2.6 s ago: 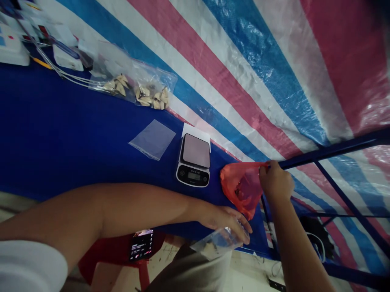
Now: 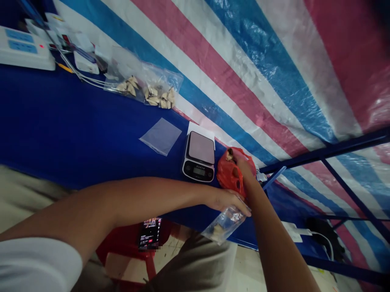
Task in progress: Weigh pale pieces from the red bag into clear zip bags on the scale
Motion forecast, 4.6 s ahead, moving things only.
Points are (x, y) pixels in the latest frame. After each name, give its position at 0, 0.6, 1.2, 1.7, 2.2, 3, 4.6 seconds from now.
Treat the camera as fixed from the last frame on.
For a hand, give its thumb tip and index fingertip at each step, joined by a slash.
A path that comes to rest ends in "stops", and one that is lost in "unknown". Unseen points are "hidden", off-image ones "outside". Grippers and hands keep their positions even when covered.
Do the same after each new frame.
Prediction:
red plastic bag: (234, 172) (251, 175) (251, 175) (251, 175) (251, 175) (251, 175) (249, 187)
clear zip bag: (224, 225) (219, 224) (222, 224) (223, 223) (219, 226) (228, 176) (209, 149)
left hand: (253, 218)/(250, 215) (245, 225)/(249, 208) (246, 231)/(252, 210) (247, 241)/(255, 212) (241, 244)/(260, 211) (228, 179)/(234, 162) (190, 127)/(180, 129)
right hand: (231, 158)/(227, 155) (255, 181)/(248, 179) (257, 212)/(242, 204) (254, 216)/(240, 208) (250, 227)/(236, 209) (250, 171)/(249, 181) (250, 170)/(241, 170)

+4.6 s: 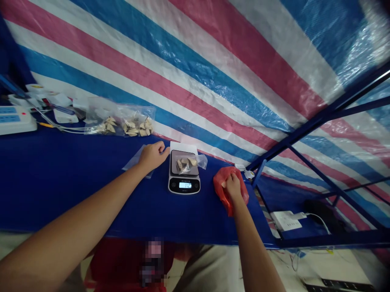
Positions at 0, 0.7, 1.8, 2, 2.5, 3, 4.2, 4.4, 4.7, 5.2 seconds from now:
red plastic bag: (229, 188) (236, 183) stops
brown dried pieces: hidden (209, 204) (207, 197) (207, 196) (209, 202) stops
left hand: (168, 148)/(160, 153) (170, 150)/(167, 150) (164, 144)/(163, 156) (165, 144)/(161, 158) (183, 161)/(184, 156) (185, 164)/(186, 163) (181, 159)/(180, 153) (182, 162)/(181, 156) (185, 164)/(183, 164) (184, 165)/(185, 167)
right hand: (231, 172)/(225, 174) (210, 183)/(207, 189) (206, 200)/(211, 202) (207, 200)/(214, 198) (204, 154)/(203, 163) (200, 160)/(195, 162) (215, 171)/(214, 181) (211, 162)/(205, 170) (197, 162)/(191, 168) (188, 164)/(184, 170)

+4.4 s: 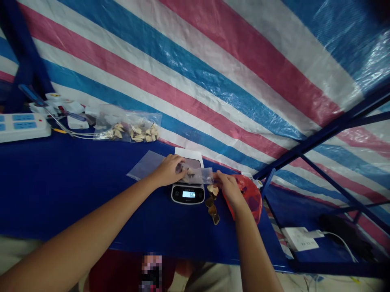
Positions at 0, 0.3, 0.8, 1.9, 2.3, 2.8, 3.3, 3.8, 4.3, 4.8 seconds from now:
clear zip bag: (195, 174) (193, 174) (192, 176) (195, 175) (207, 172) (203, 181) (198, 175) (194, 172) stops
large pale dried piece: (213, 189) (213, 189) hidden (216, 185) (234, 168) (221, 171) hidden hidden hidden hidden
left hand: (187, 170)/(185, 163) (189, 172)/(187, 172) (188, 173)/(189, 174) (195, 177)/(195, 155) (214, 183)/(220, 163) (226, 184)/(229, 153) (203, 183)/(214, 158) (174, 152)/(171, 149) (171, 153)/(160, 159) (172, 153)/(160, 159)
right hand: (217, 171)/(210, 178) (202, 170)/(195, 176) (192, 172)/(188, 178) (217, 184)/(219, 187) (233, 171)/(233, 169) (227, 171)/(219, 175) (224, 184)/(220, 180) (226, 215)/(234, 238) (223, 214)/(231, 234) (224, 213)/(226, 231)

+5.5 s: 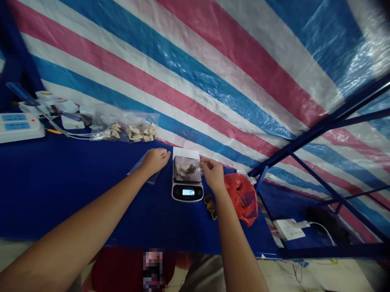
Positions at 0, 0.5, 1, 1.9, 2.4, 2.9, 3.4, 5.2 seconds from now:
clear zip bag: (188, 170) (190, 169) (190, 169) (196, 161) (197, 169) (197, 169) (192, 167) (153, 138)
left hand: (170, 153)/(160, 159) (171, 151)/(164, 157) (170, 151)/(164, 156) (170, 151)/(166, 156) (171, 151)/(166, 156) (171, 151)/(166, 156) (171, 153)/(166, 158) outside/(246, 261)
right hand: (201, 163)/(199, 162) (214, 167)/(212, 166) (220, 190)/(216, 197) (209, 157)/(209, 155) (224, 169)/(223, 172) (224, 173)/(222, 177) (210, 164)/(209, 162) outside

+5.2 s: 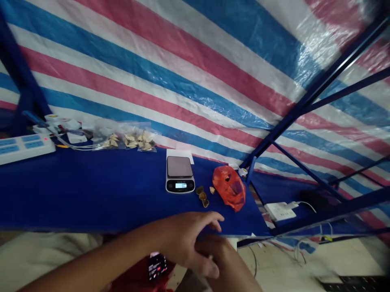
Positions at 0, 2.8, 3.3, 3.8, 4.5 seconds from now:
clear zip bag: hidden (201, 217) (195, 216) (188, 216) (191, 195)
small pale dried piece: (212, 190) (212, 190) (211, 191) (210, 191) (219, 168)
left hand: (207, 282)/(220, 225) (219, 210)/(227, 209) unknown

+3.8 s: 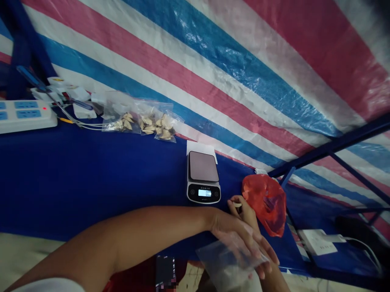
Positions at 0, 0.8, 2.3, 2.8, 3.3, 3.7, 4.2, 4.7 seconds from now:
red plastic bag: (265, 203) (265, 203) (265, 203) (264, 196) (261, 197) (258, 199) (258, 198) (249, 192)
clear zip bag: (229, 261) (234, 228) (234, 243) (232, 243) (231, 244) (233, 253) (230, 258) (231, 247)
small pale dried piece: (238, 205) (265, 184) hidden hidden hidden hidden hidden hidden
left hand: (260, 263)/(277, 271) (260, 226)/(269, 216) (258, 241)/(265, 228) (258, 238)/(262, 223) (260, 239)/(264, 226) (263, 252)/(265, 237) (258, 266)/(267, 246) (261, 239)/(262, 230)
right hand: (230, 200)/(232, 202) (249, 182)/(249, 181) (270, 209)/(264, 210) (259, 198)/(261, 193) unknown

